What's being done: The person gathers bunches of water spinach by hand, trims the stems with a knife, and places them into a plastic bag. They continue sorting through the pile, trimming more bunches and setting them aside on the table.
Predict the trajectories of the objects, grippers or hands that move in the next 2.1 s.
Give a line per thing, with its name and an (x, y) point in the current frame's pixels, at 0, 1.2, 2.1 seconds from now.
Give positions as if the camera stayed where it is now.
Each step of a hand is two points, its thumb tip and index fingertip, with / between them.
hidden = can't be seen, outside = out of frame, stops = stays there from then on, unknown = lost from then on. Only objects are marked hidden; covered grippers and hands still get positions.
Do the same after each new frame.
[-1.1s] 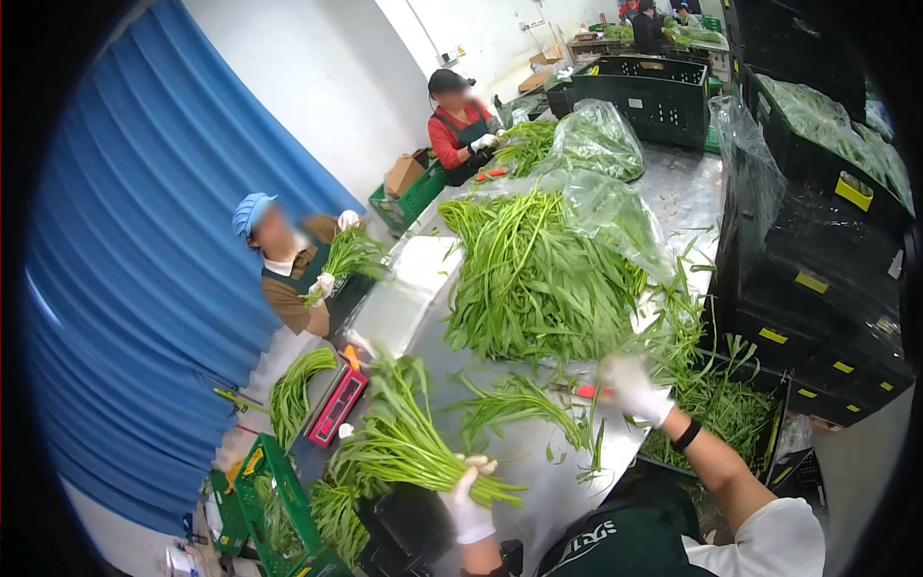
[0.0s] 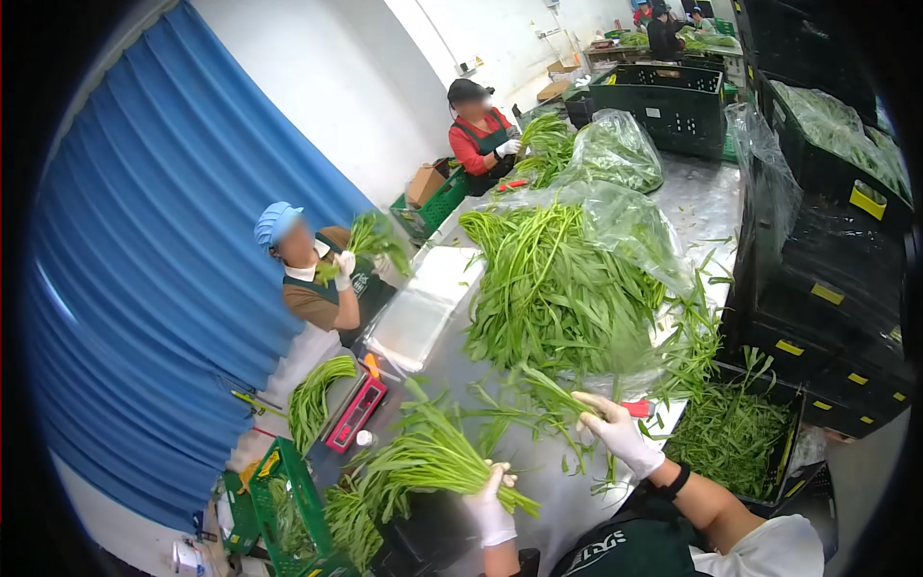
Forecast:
loose water spinach stalk: (554, 391) (525, 478) (503, 479)
left hand: (499, 468)/(489, 462) (474, 467)/(466, 457) (479, 478)/(468, 473)
right hand: (582, 419)/(575, 398) (632, 410)/(600, 409) (593, 392)/(590, 395)

